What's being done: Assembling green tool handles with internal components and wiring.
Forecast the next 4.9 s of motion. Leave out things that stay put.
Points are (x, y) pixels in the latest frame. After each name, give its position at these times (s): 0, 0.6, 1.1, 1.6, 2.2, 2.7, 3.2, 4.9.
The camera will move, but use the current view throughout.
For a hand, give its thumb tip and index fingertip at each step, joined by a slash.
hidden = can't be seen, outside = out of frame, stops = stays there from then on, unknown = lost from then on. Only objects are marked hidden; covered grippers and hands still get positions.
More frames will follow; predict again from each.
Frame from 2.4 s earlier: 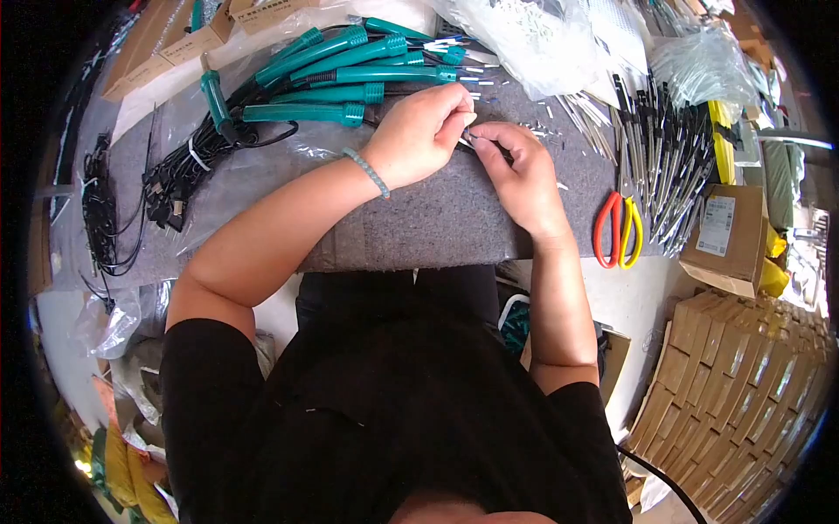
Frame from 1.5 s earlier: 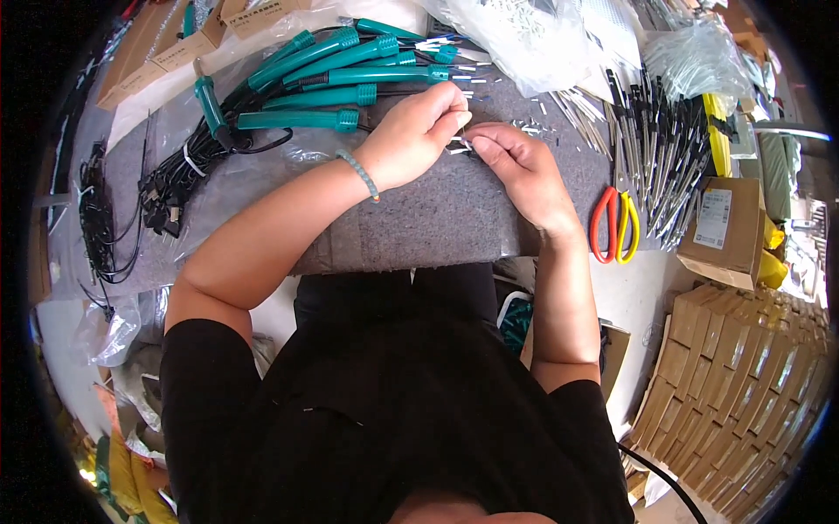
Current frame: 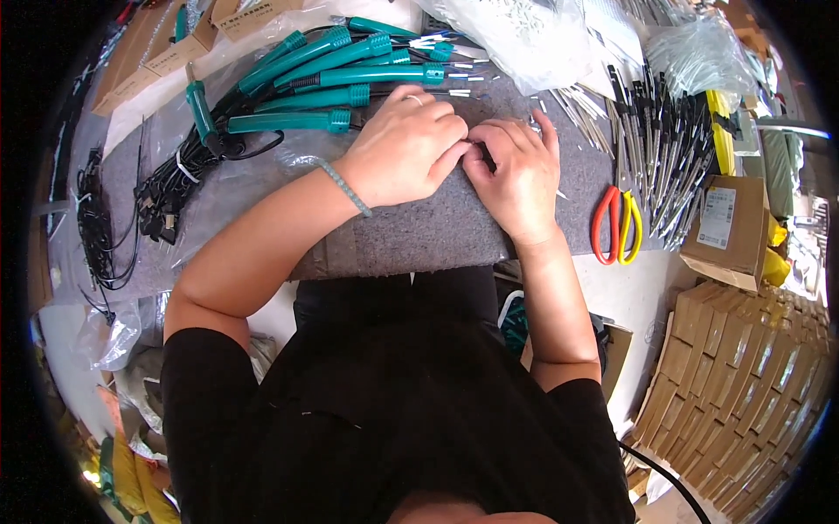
left hand: (452, 144)/(456, 136) (458, 143)/(452, 137) (452, 150)/(448, 138) (451, 142)/(449, 132) (455, 131)/(441, 129) (454, 140)/(447, 131) stops

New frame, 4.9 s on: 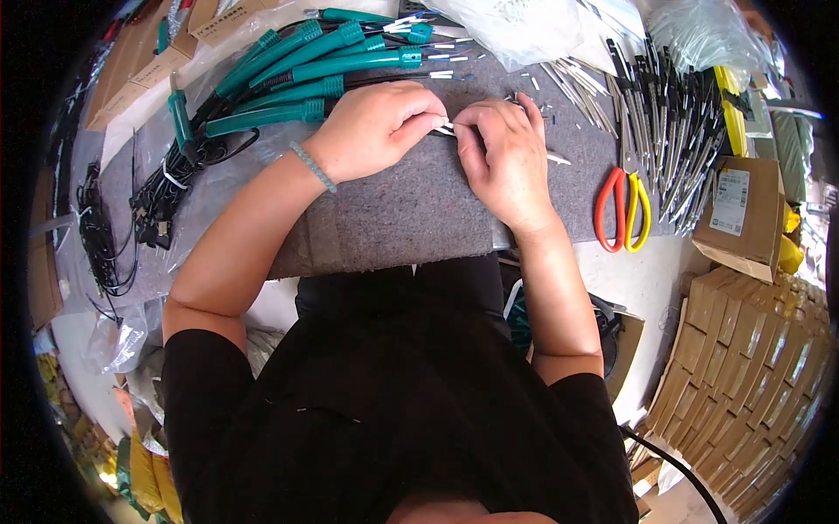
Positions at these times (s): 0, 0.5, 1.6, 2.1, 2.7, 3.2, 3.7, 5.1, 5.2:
scissors with red and yellow handles: (624, 185) (624, 185) (626, 179) (561, 232) (527, 200) (506, 190) (502, 196) (602, 182) (602, 182)
metal heating element with black base: (509, 144) (508, 146) (517, 145) (510, 136) (506, 128) (506, 130) (507, 133) (491, 121) (490, 121)
left hand: (433, 122)/(434, 114) (436, 126)/(437, 116) (442, 128)/(420, 135) (439, 113)/(440, 122) (433, 101)/(440, 112) (431, 110)/(438, 116) (435, 111)/(442, 117) (424, 103)/(420, 98) (423, 98)/(418, 91)
right hand: (459, 134)/(462, 124) (469, 145)/(468, 119) (624, 212)/(641, 208) (526, 275)/(579, 231) (492, 252)/(559, 205) (484, 233)/(536, 192) (471, 233)/(526, 212) (447, 113)/(447, 89) (447, 111)/(447, 88)

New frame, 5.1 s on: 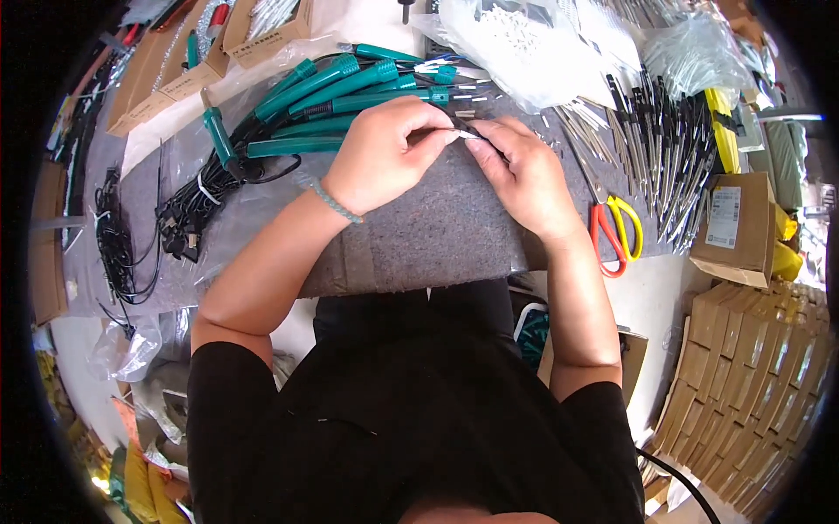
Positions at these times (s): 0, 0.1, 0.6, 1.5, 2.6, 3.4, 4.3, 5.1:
green tool handle with black cord: (299, 145) (299, 145) (299, 145) (299, 145) (322, 149) (427, 155) (411, 165) (411, 160)
metal heating element with black base: (509, 157) (508, 157) (504, 156) (480, 161) (504, 173) (522, 180) (513, 171) (503, 162)
left hand: (451, 140)/(446, 135) (449, 136)/(445, 129) (439, 136)/(437, 131) (435, 164)/(441, 160) (359, 158)/(359, 126) (450, 174)/(457, 151) (445, 182)/(467, 164) (444, 172)/(461, 151)
right hand: (470, 150)/(470, 127) (470, 148)/(470, 127) (473, 146)/(475, 136) (462, 170)/(461, 178) (478, 172)/(480, 171) (506, 185)/(510, 164) (555, 94)/(556, 79) (475, 164)/(473, 154)

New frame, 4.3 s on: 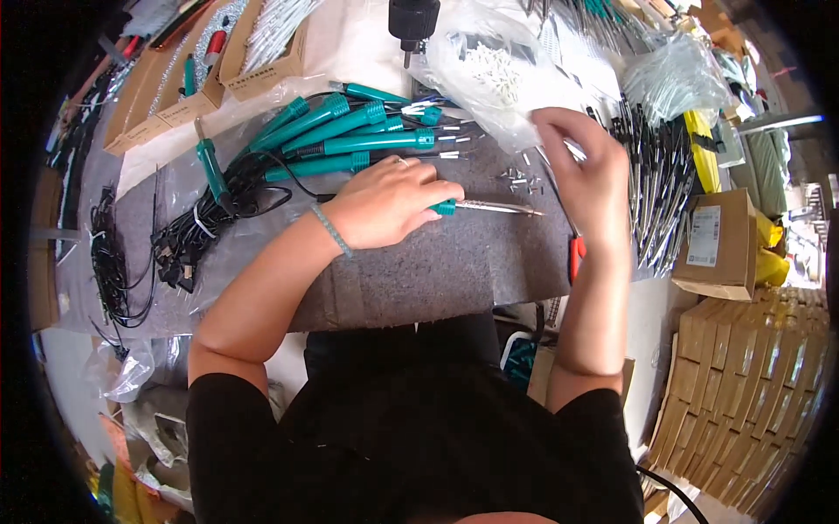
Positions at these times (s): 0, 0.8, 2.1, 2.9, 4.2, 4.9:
left hand: (433, 219)/(454, 201) (432, 208)/(448, 188) (433, 215)/(447, 194) (432, 217)/(448, 197) (435, 213)/(448, 186) (434, 211)/(449, 182)
right hand: (538, 132)/(540, 117) (462, 201)/(459, 192) (506, 177)/(507, 168) (600, 57)/(586, 53) (455, 205)/(450, 196) (462, 203)/(455, 187)

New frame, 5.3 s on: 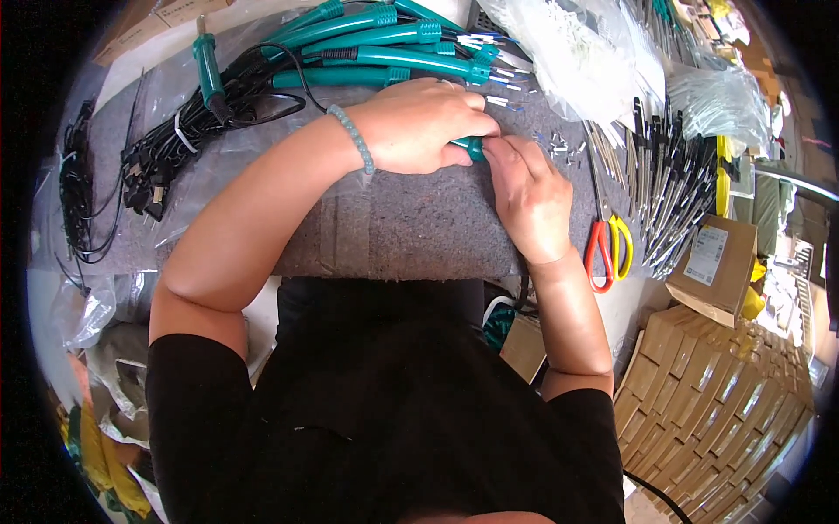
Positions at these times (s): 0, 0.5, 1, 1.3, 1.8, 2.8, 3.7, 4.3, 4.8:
blue electric screwdriver: outside outside outside (632, 38) (614, 31) outside outside stops
green tool handle with black cord: (427, 138) (418, 139) (408, 108) (410, 117) (411, 116) (413, 126) (461, 99) (176, 100) (156, 102)
metal heating element with black base: hidden (512, 159) (506, 129) (503, 136) (500, 133) (515, 149) (682, 131) (165, 31) (156, 33)
left hand: (460, 161)/(486, 134) (444, 163)/(466, 142) (437, 136)/(462, 114) (437, 142)/(440, 120) (436, 139)/(443, 115) (446, 151)/(463, 131) (524, 124)/(567, 15) (183, 56)/(161, 58) (459, 84)/(478, 54)
right hand: (495, 161)/(491, 146) (579, 61)/(616, 26) unknown

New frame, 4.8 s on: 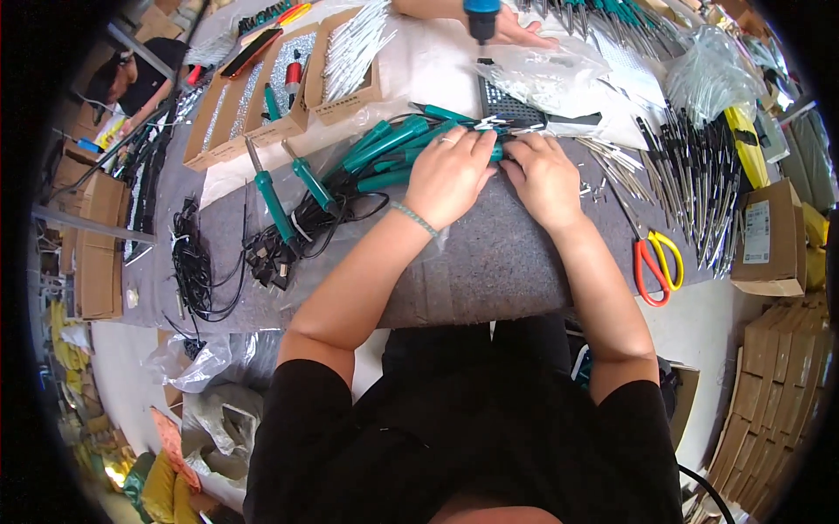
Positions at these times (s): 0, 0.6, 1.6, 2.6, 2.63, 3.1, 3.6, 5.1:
green tool handle with black cord: (400, 178) (394, 183) (419, 175) (415, 176) (414, 176) (414, 175) hidden (413, 174)
small white wire sleeve: hidden (519, 168) (548, 178) (541, 161) (541, 161) (532, 164) (528, 166) (506, 183)
left hand: (488, 167)/(492, 141) (465, 176)/(472, 155) (495, 183)/(491, 178) stops
right hand: (509, 165)/(509, 145) (526, 177)/(523, 163) (621, 143)/(619, 136) (546, 160)/(542, 152) (546, 159)/(543, 151) (538, 159)/(534, 151) (537, 160)/(534, 154) (553, 113)/(568, 76)

